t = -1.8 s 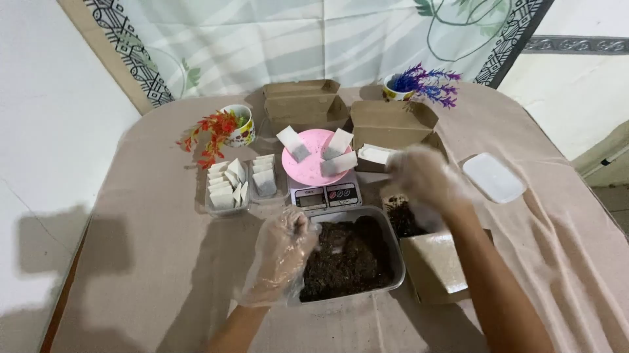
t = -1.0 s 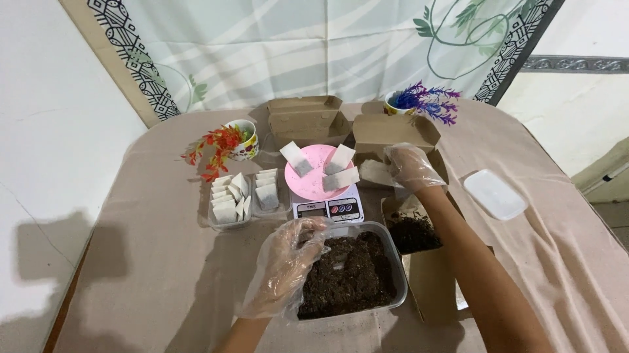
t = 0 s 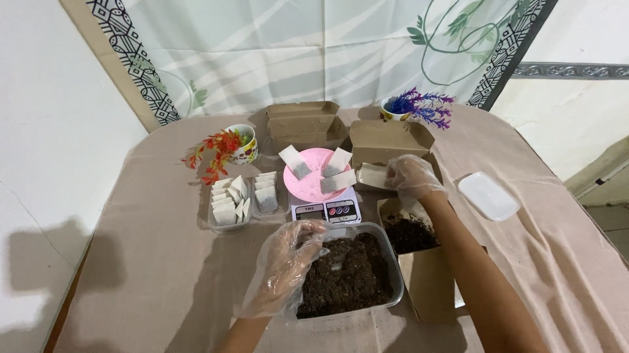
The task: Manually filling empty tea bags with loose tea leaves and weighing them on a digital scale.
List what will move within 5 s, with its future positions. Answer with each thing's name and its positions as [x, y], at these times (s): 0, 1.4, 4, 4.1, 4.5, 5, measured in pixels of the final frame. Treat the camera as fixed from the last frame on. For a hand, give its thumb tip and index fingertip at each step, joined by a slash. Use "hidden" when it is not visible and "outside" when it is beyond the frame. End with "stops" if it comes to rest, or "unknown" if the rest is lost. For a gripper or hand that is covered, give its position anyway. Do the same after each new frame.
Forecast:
white paper tea bag: [385, 177] [405, 141] [310, 235] [313, 235] [321, 246] [323, 246]
left hand: [324, 236]/[328, 231] [326, 235]/[327, 232] [299, 225]/[303, 227] [290, 226]/[288, 226] [297, 226]/[293, 224] [300, 226]/[293, 234]
right hand: [387, 185]/[390, 182] [408, 129]/[406, 121] [326, 207]/[340, 210] [320, 230]/[308, 226] [338, 228]/[325, 218] [332, 231]/[324, 223]

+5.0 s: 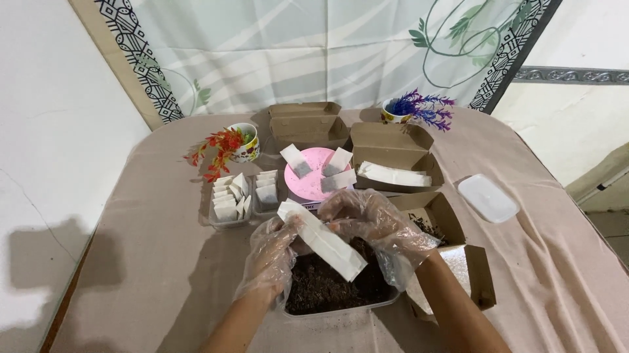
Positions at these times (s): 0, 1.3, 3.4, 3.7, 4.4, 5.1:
white paper tea bag: [322, 240] [324, 236] [315, 222] [316, 222] [321, 235] [316, 233]
left hand: [300, 221]/[293, 229] [309, 227]/[287, 217] [295, 223]/[285, 212] [294, 221]/[284, 231] [309, 252]/[302, 234] [306, 253]/[306, 226]
right hand: [331, 225]/[323, 217] [345, 218]/[337, 224] [337, 229]/[330, 224] [329, 228]/[330, 228] [321, 234]/[318, 224] [318, 257]/[310, 246]

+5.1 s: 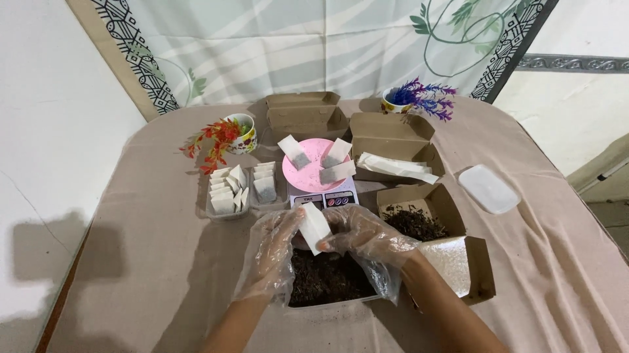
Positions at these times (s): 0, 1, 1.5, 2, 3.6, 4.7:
white paper tea bag: [314, 227] [329, 233] [328, 217] [326, 216] [326, 221] [329, 223]
left hand: [305, 248]/[305, 220] [327, 229]/[321, 227] [321, 225]/[312, 222] [316, 221]/[315, 217] [322, 229]/[320, 221] [322, 222]/[313, 197]
right hand: [317, 252]/[309, 240] [331, 219]/[334, 221] [336, 205]/[334, 214] [319, 223]/[320, 222] [322, 225]/[327, 223] [342, 213]/[340, 217]

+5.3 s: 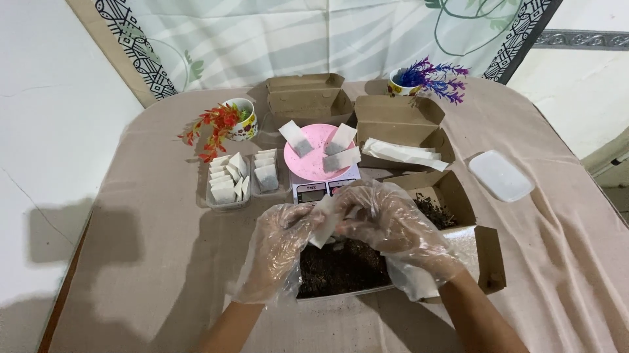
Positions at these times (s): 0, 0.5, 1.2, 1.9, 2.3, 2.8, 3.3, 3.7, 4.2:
white paper tea bag: [324, 220] [328, 212] [333, 204] [320, 202] [321, 203] [322, 210] [335, 221] [334, 223] [330, 218]
left hand: [323, 219]/[325, 220] [323, 217]/[333, 224] [304, 228]/[324, 212] [307, 207]/[308, 203] [283, 209]/[308, 208] [276, 222]/[311, 217] [317, 227]/[321, 224] [329, 218]/[322, 226] [315, 222]/[317, 218]
right hand: [334, 219]/[335, 205] [352, 209]/[344, 212] [341, 220]/[341, 188] [369, 246]/[357, 240] [362, 263]/[353, 243] [355, 246]/[348, 234] [360, 206]/[353, 204] [367, 224]/[354, 225] [371, 221]/[365, 213]

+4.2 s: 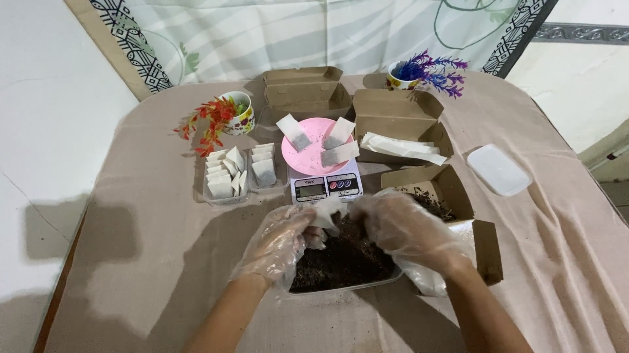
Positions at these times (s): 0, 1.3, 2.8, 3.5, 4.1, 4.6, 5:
white paper tea bag: [328, 214] [331, 218] [340, 204] [333, 202] [333, 206] [328, 210] [320, 209]
left hand: [313, 218]/[315, 214] [300, 223]/[306, 211] [327, 229]/[330, 216] [348, 221]/[349, 216] [326, 210]/[320, 215] [322, 204]/[321, 213] [322, 210]/[311, 221]
right hand: [369, 216]/[363, 209] [351, 216]/[347, 219] [344, 217]/[345, 206] [333, 215]/[339, 200] [330, 230]/[329, 216] [330, 230]/[325, 226] [336, 228]/[335, 231]

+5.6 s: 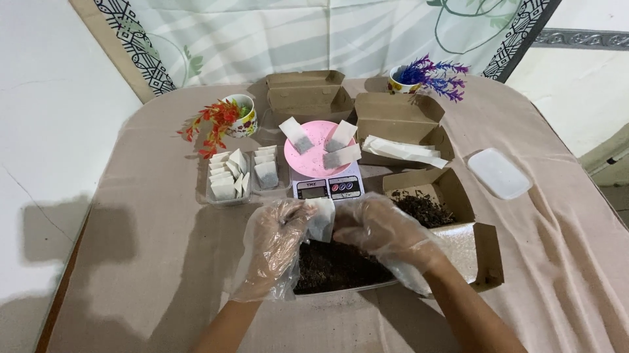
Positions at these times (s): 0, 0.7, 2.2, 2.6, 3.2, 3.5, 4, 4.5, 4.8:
white paper tea bag: [319, 219] [326, 217] [327, 205] [311, 208] [333, 188] [331, 194] [331, 205] [324, 141] [321, 136]
left hand: [315, 209]/[313, 218] [308, 209]/[320, 211] [323, 213]/[315, 219] [314, 209]/[305, 203] [313, 223]/[309, 195] [326, 212]/[321, 202] [329, 226]/[332, 213] [328, 226]/[323, 224] [319, 221]/[313, 219]
right hand: [345, 236]/[333, 235] [332, 223]/[327, 226] [354, 198]/[341, 197] [324, 194]/[325, 179] [326, 198]/[327, 181] [331, 213]/[330, 193] [329, 209]/[332, 194] [328, 128]/[326, 136] [326, 114]/[319, 119]

